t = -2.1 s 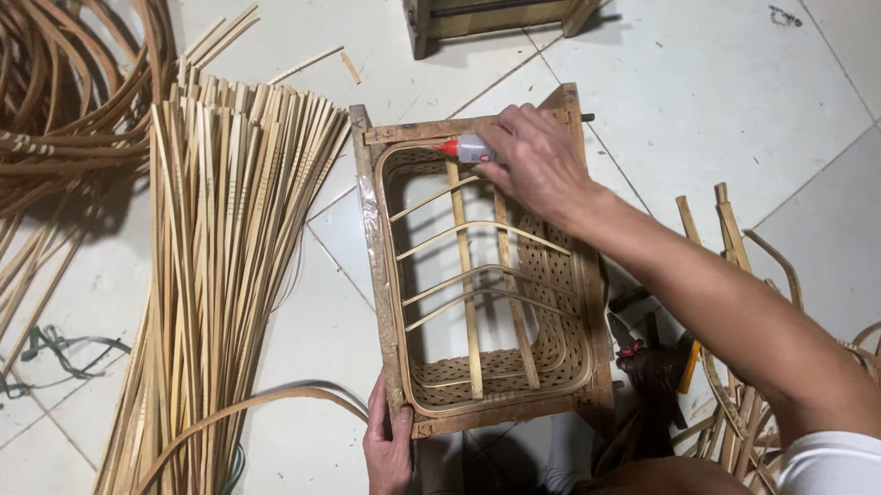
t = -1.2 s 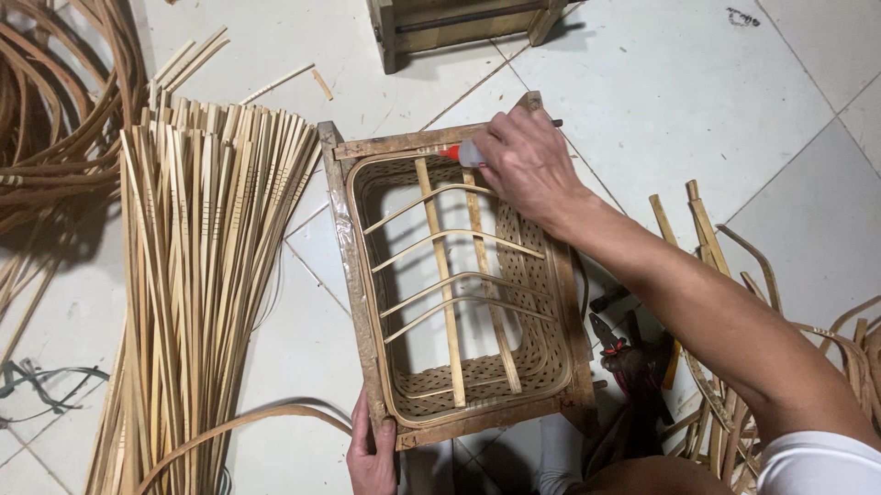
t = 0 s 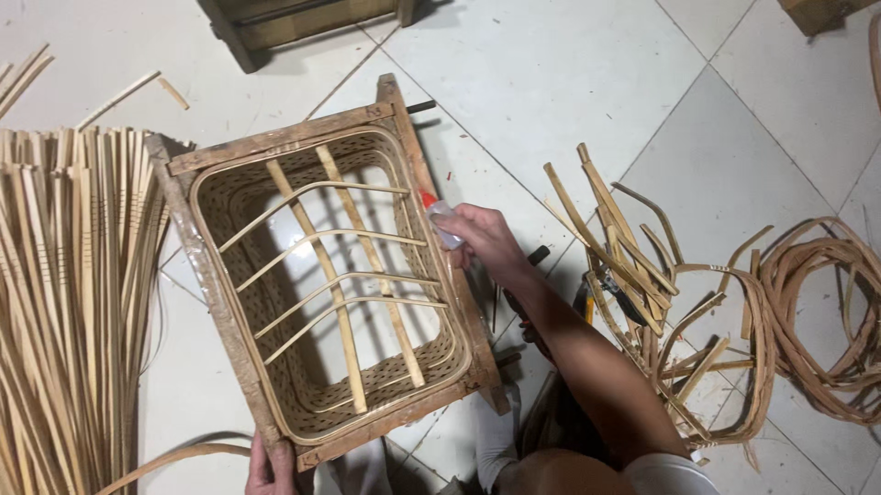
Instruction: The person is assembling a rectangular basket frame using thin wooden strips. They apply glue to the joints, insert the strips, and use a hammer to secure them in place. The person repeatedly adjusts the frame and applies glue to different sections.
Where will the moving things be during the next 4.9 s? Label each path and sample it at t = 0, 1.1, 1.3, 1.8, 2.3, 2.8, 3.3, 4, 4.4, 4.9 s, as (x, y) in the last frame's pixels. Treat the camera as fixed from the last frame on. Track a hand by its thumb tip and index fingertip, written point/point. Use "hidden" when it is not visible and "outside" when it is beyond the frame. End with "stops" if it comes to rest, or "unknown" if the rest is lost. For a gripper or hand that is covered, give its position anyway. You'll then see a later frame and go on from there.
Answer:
woven basket in rectangular wooden mold: (330, 275) (327, 271) (327, 267) (318, 263) (315, 254) (330, 262) (337, 257) (344, 256) (343, 253) (343, 247)
small glue bottle with red nozzle: (442, 220) (466, 288) (469, 300) (482, 333) (489, 350) (489, 359) (474, 364) (453, 371) (440, 372) (430, 327)
left hand: (281, 442)/(269, 413) (274, 436)/(269, 408) (273, 435)/(268, 406) (270, 428)/(263, 397) (269, 419)/(258, 389) (301, 419)/(265, 386) (306, 415)/(264, 382) (310, 417)/(264, 382) (311, 417)/(265, 383) (303, 407)/(273, 377)
right hand: (443, 217)/(441, 233) (467, 294)/(469, 312) (470, 311)/(474, 328) (481, 349)/(485, 361) (485, 372)/(487, 373) (496, 399)/(485, 367) (480, 407)/(469, 375) (450, 420)/(440, 392) (436, 424)/(424, 397) (420, 367)/(399, 349)

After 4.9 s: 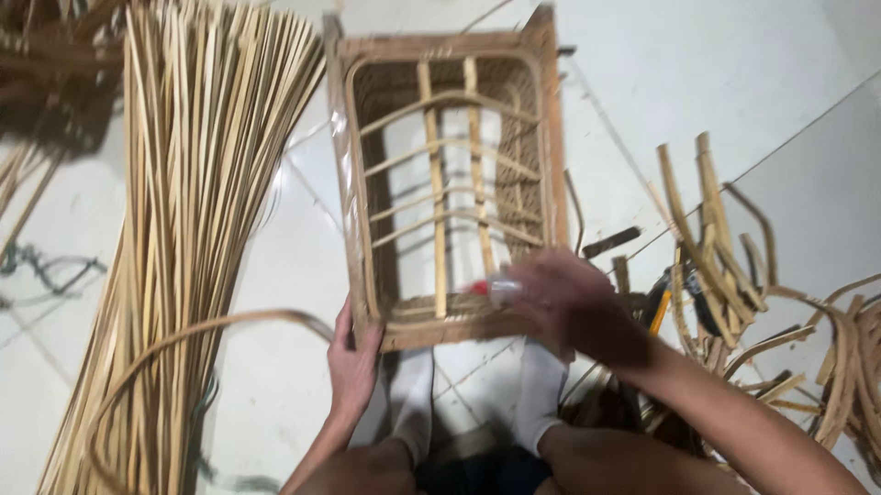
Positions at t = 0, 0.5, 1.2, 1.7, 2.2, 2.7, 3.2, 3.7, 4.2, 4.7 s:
woven basket in rectangular wooden mold: (447, 190) (442, 195) (431, 205) (423, 211) (417, 205) (425, 91) (412, 210) (438, 171) (459, 178) (431, 172)
small glue bottle with red nozzle: (500, 289) (479, 66) (589, 67) (636, 139) (630, 146) stops
knife with long wooden handle: hidden hidden hidden hidden hidden hidden hidden (601, 373) (608, 344) (608, 351)
left hand: (378, 321)/(354, 292) (365, 329)/(346, 305) (318, 307)/(331, 293) (279, 53)/(310, 82) (267, 35)/(320, 58) (20, 247)/(139, 70) (326, 339)/(319, 326) (365, 308)/(362, 293) (385, 333)/(371, 294) (485, 330)/(489, 291)
right hand: (512, 299)/(499, 275) (496, 75)/(488, 39) (575, 84)/(590, 59) (615, 145)/(640, 135) (529, 48)/(494, 64) (673, 125)/(623, 78) (508, 342)/(520, 338) (503, 338)/(519, 320) (597, 333)/(613, 329) (590, 339)/(608, 337)

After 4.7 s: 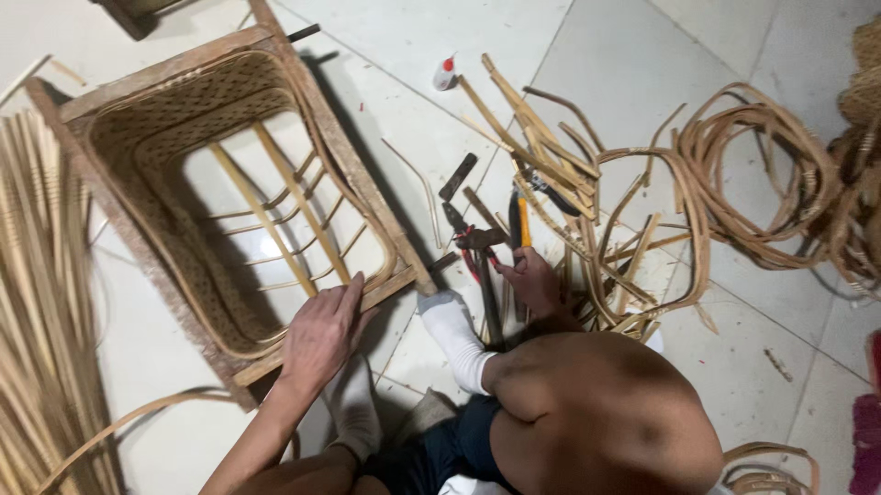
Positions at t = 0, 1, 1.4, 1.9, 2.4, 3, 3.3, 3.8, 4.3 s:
woven basket in rectangular wooden mold: (234, 193) (229, 210) (225, 213) (223, 200) (218, 203) (230, 206) (256, 217) (252, 221) (245, 229)
knife with long wooden handle: (523, 268) (476, 292) (456, 249) (436, 213) (474, 261) (402, 107) (325, 13) (283, 5) (266, 13)
left hand: (373, 311)/(357, 273) (367, 305)/(355, 268) (355, 307)/(364, 267) (349, 300)/(365, 254) (359, 290)/(351, 256) (305, 245)/(285, 219) (234, 103)/(166, 53) (256, 101)/(207, 99) (251, 106)/(203, 75)
right hand: (503, 267)/(518, 256) (456, 310)/(421, 280) (411, 276)/(428, 278) (412, 272)/(425, 257) (462, 271)/(417, 254) (365, 106)/(374, 113) (266, 43)/(275, 40) (260, 59)/(268, 56) (235, 72)/(239, 64)

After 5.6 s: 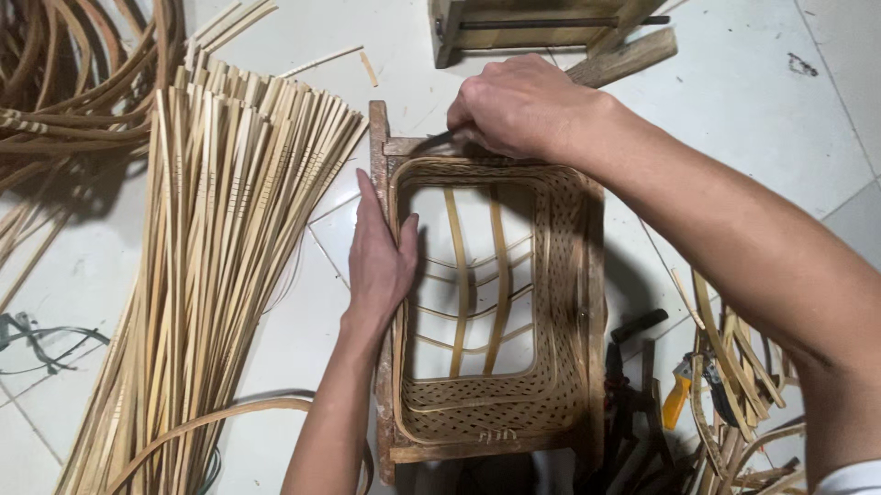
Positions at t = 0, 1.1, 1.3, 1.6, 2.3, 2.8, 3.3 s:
woven basket in rectangular wooden mold: (491, 296) (485, 283) (510, 252) (502, 241) (501, 249) (496, 246) (507, 250)
knife with long wooden handle: (544, 94) (611, 377) outside outside outside outside outside
left hand: (414, 220)/(357, 169) (422, 326)/(354, 271) (415, 371)/(383, 321) (409, 361)/(381, 312) (428, 382)/(382, 320) (426, 387)/(379, 325) (424, 380)/(379, 318)
right hand: (465, 132)/(465, 135) (531, 313)/(485, 267) (511, 477)/(475, 418) outside/(472, 446) (462, 470)/(471, 454) (460, 475)/(459, 440) (451, 471)/(452, 418)

